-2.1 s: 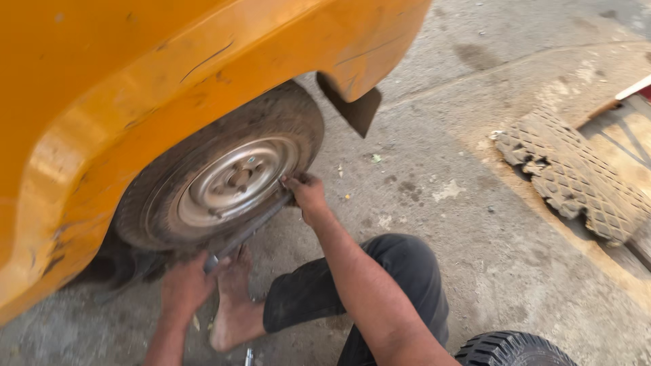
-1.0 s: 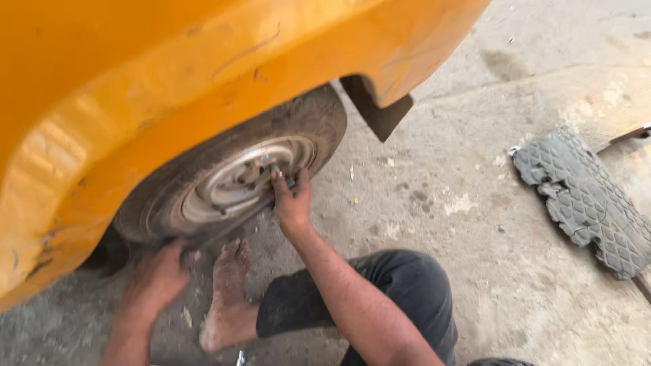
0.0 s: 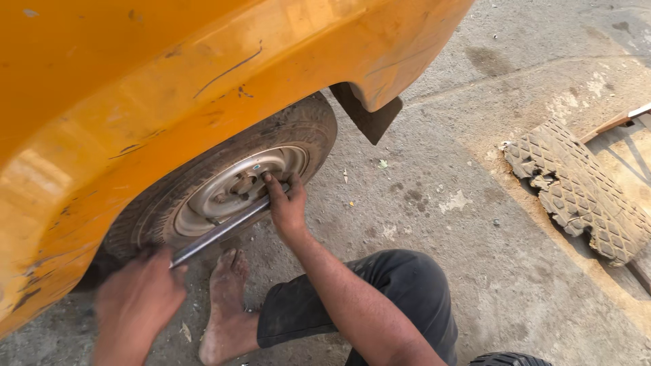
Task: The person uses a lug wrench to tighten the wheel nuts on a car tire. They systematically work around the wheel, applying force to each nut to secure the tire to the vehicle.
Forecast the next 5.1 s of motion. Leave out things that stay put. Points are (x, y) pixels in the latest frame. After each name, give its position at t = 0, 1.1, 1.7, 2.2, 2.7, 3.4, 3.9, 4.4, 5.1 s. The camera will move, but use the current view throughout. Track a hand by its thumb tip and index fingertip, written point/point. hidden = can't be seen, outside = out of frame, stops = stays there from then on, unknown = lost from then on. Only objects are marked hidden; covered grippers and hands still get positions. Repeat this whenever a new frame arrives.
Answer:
long steel lug wrench: (216, 234) (228, 242) (245, 239) (226, 235) (225, 239) (224, 243) (249, 232) (210, 242) (236, 237)
left hand: (177, 275)/(166, 268) (189, 286)/(186, 271) (223, 277)/(216, 265) (181, 275)/(175, 267) (176, 283)/(171, 273) (175, 288)/(170, 280) (219, 272)/(210, 257) (177, 279)/(155, 270) (215, 272)/(204, 256)
right hand: (270, 177)/(277, 173) (271, 179)/(278, 180) (271, 182)/(277, 173) (274, 175)/(279, 176) (279, 172)/(280, 173) (279, 174)/(276, 178) (270, 176)/(275, 173) (282, 172)/(275, 181) (266, 177)/(272, 172)

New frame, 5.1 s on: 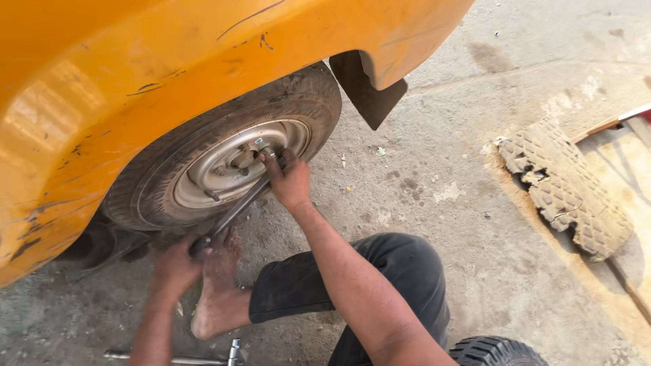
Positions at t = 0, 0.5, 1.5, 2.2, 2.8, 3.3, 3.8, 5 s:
long steel lug wrench: (232, 215) (211, 210) (195, 217) (208, 223) (216, 213) (245, 216) (214, 219) (230, 210)
left hand: (208, 249)/(198, 232) (175, 242)/(159, 226) (162, 248)/(146, 233) (164, 272)/(146, 256) (174, 247)/(159, 231) (216, 257)/(203, 239) (170, 269)/(158, 257) (192, 247)/(188, 238)
right hand: (265, 154)/(272, 151) (281, 150)/(276, 160) (271, 152)/(265, 160) (269, 159)/(268, 166) (284, 151)/(274, 157) (272, 157)/(281, 158) (279, 150)/(274, 156) (268, 147)/(274, 149)

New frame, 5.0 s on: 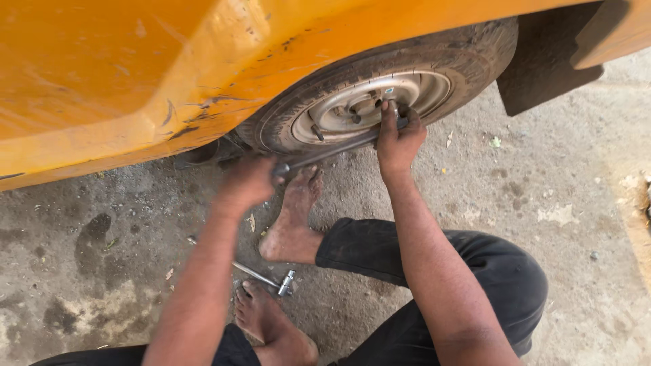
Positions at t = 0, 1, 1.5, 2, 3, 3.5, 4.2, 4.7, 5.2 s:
long steel lug wrench: (325, 154) (333, 153) (319, 147) (340, 155) (324, 148) (329, 151) (338, 154) (330, 163) (337, 155)
left hand: (281, 176)/(278, 166) (283, 181)/(283, 166) (270, 171)/(263, 160) (297, 179)/(298, 166) (291, 170)/(279, 152) (290, 171)/(283, 154) (298, 172)/(287, 159) (269, 196)/(270, 187) (286, 187)/(285, 162)
right hand: (388, 100)/(390, 104) (393, 102)/(390, 114) (404, 106)/(388, 108) (387, 103)/(391, 105) (400, 114)/(385, 116) (408, 106)/(398, 110) (387, 106)/(390, 109) (404, 106)/(397, 107) (392, 98)/(395, 103)

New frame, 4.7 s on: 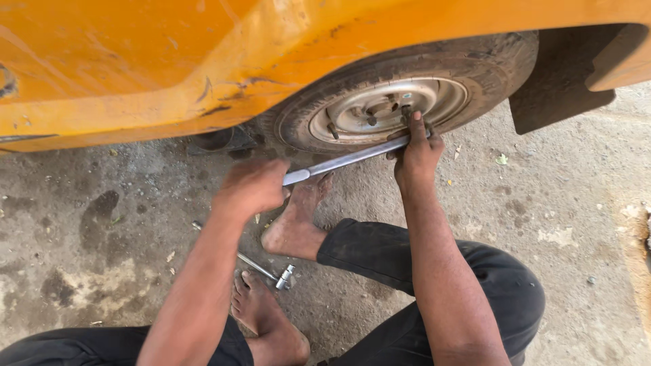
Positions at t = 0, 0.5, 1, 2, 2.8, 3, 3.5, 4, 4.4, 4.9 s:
long steel lug wrench: (341, 162) (348, 156) (364, 136) (335, 199) (349, 205) (348, 206) (340, 209) (357, 181) (348, 176) (349, 168)
left hand: (278, 188)/(280, 179) (294, 183)/(295, 158) (315, 171)/(325, 143) (327, 186)/(325, 177) (332, 196)/(326, 186) (332, 200)/(325, 190) (314, 219)/(307, 208) (321, 212)/(310, 199) (308, 208)/(301, 195) (291, 208)/(286, 186)
right hand: (418, 114)/(411, 114) (408, 104)/(409, 110) (422, 108)/(412, 106) (347, 139)/(344, 142) (373, 134)/(371, 137) unknown

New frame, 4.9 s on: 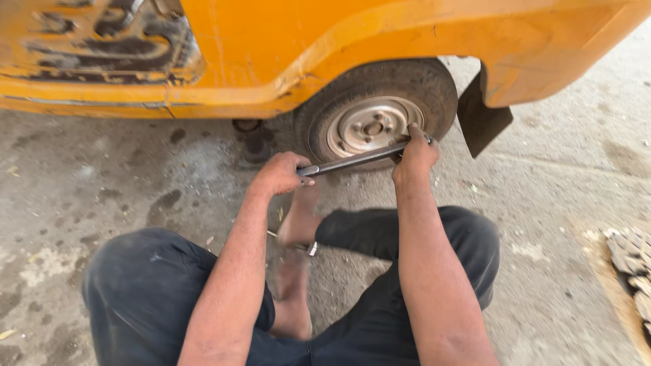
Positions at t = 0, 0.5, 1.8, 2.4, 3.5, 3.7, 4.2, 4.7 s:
long steel lug wrench: (352, 161) (322, 165) (342, 161) (342, 168) (342, 163) (352, 139) (348, 175) (310, 170)
left hand: (312, 184)/(309, 172) (281, 181)/(284, 168) (300, 188)/(299, 161) (305, 185)/(300, 172) (302, 180)/(296, 170) (326, 127)/(326, 104) (278, 173)/(276, 163) (322, 185)/(314, 163)
right hand: (414, 126)/(416, 127) (379, 142)/(378, 144) (392, 142)/(396, 145) (400, 146)/(397, 146) (401, 142)/(395, 144) (401, 144)/(393, 143) (388, 138)/(395, 142) (326, 143)/(332, 144)

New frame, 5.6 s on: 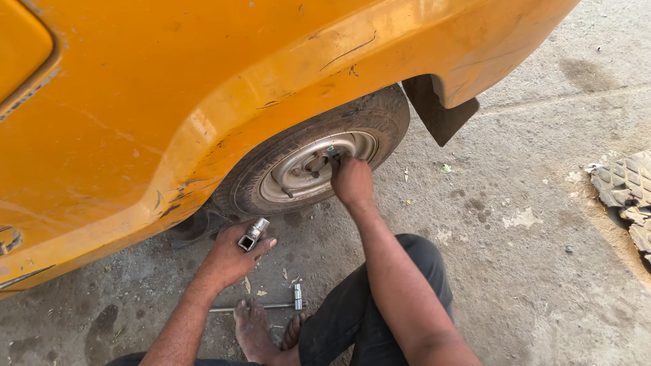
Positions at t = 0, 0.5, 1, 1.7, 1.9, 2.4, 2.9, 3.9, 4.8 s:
long steel lug wrench: (250, 239) (251, 240) (245, 244) (267, 245) (268, 249) (262, 240) (256, 239) (259, 245) (272, 238)
left hand: (276, 241)/(264, 233) (276, 242)/(268, 229) (269, 246)/(261, 242) (276, 256)/(269, 248) (276, 258)/(268, 251) (271, 252)/(268, 240) (270, 251)/(265, 243) (271, 256)/(269, 241) (275, 253)/(271, 246)
right hand: (333, 158)/(341, 163) (341, 153)/(328, 167) (333, 158)/(334, 167) (335, 161)/(339, 160) (339, 157)/(329, 167) (340, 157)/(338, 163) (345, 153)/(334, 167) (343, 154)/(329, 170) (341, 154)/(338, 165)

